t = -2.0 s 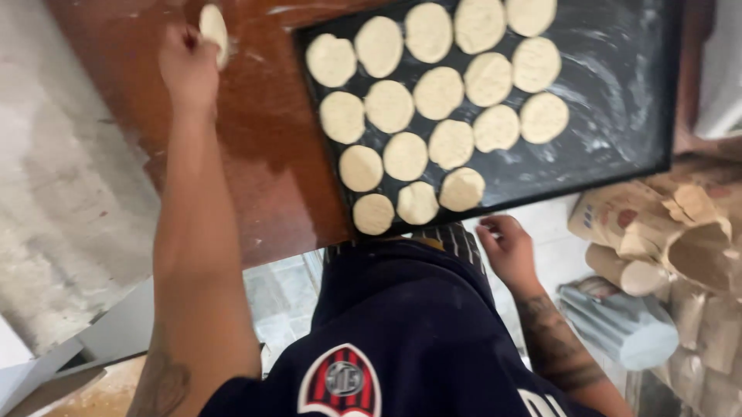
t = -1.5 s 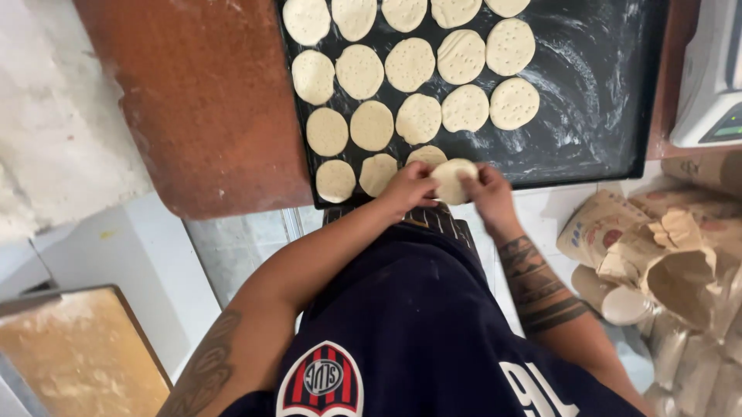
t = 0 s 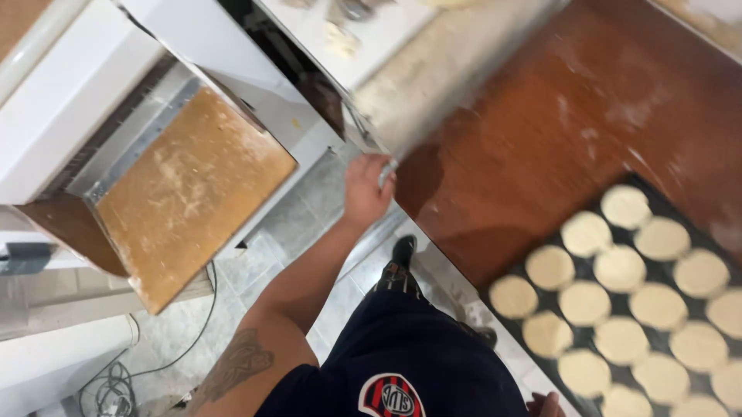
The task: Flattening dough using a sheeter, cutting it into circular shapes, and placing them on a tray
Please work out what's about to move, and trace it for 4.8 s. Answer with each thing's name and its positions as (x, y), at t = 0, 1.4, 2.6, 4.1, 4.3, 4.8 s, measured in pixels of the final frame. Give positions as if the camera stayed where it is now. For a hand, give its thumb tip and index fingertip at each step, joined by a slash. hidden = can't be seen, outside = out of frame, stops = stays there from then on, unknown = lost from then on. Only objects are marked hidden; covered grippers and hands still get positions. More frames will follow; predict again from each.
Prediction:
thin dough strand: (387, 171) hidden (162, 232) (164, 209) (168, 215) (177, 208)
left hand: (391, 174)/(391, 155) (200, 230)/(192, 223) (197, 224)/(186, 210) (150, 206)/(140, 193) (159, 227)/(155, 212) (190, 212)/(166, 193)
right hand: (540, 380)/(543, 372) (316, 242)/(328, 238) (160, 244)/(179, 214) (164, 200)/(156, 175) (174, 226)/(184, 199) (177, 215)/(176, 178)

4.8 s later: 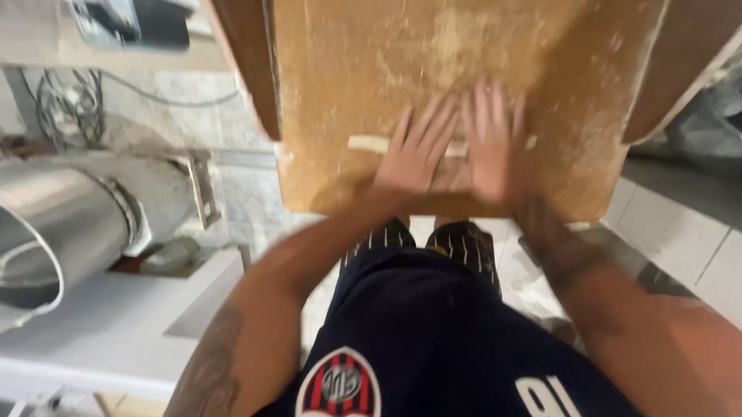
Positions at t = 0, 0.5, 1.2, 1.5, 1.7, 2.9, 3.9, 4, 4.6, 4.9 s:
thin dough strand: (450, 148) (438, 143) (418, 167) (409, 147) (413, 174) (424, 181) (434, 172) (430, 181) (427, 155) (426, 187)
left hand: (461, 170)/(456, 114) (428, 159)/(412, 90) (410, 197)/(409, 161) (421, 168)/(426, 122) (411, 214)/(401, 155) (392, 181)/(386, 146) (416, 194)/(409, 152) (426, 203)/(427, 167) (377, 166)/(364, 107) (366, 212)/(357, 148)
right hand: (441, 159)/(482, 92) (478, 141)/(508, 92) (434, 190)/(452, 144) (392, 151)/(405, 92) (411, 197)/(423, 143) (447, 209)/(479, 156) (461, 192)/(483, 146) (431, 211)/(449, 162) (485, 150)/(531, 94) (481, 192)/(513, 141)

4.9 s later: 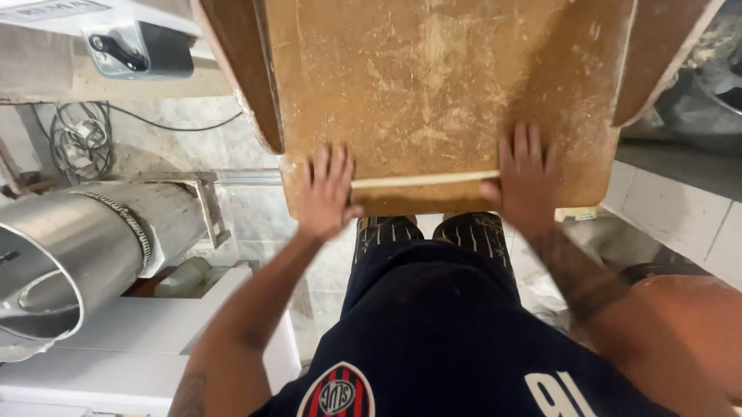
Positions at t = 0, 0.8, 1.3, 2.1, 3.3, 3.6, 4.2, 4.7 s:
thin dough strand: (424, 180) (476, 207) outside outside outside outside outside outside
left hand: (367, 208)/(354, 148) (412, 216)/(419, 209) outside outside outside outside outside outside
right hand: (478, 180)/(504, 128) (503, 247)/(510, 238) outside/(526, 413) outside outside outside outside outside

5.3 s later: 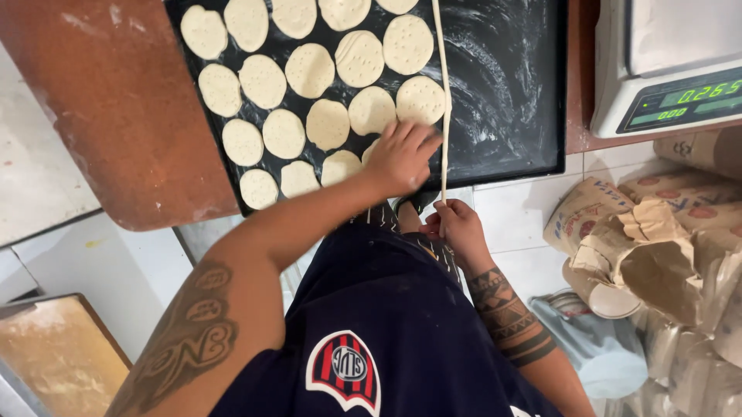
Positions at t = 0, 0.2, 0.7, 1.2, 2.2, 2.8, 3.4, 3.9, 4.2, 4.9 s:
thin dough strand: (446, 93) (445, 87) (438, 64) (438, 65) (442, 76) (441, 81) (442, 86) stops
left hand: (425, 164)/(442, 141) (436, 190)/(432, 180) (419, 175)/(420, 170) (398, 158)/(402, 153) (409, 169)/(405, 159) (417, 189)/(408, 176) (416, 193)/(409, 186) (395, 192)/(390, 193) (390, 197)/(385, 202) (408, 212)/(393, 197)
right hand: (438, 202)/(434, 206) (434, 206)/(426, 210) (446, 182)/(446, 167) (437, 170)/(429, 136) (423, 172)/(410, 141) (432, 166)/(405, 157) (436, 179)/(409, 177) (437, 188)/(409, 185) (428, 206)/(409, 188) (419, 215)/(405, 190)

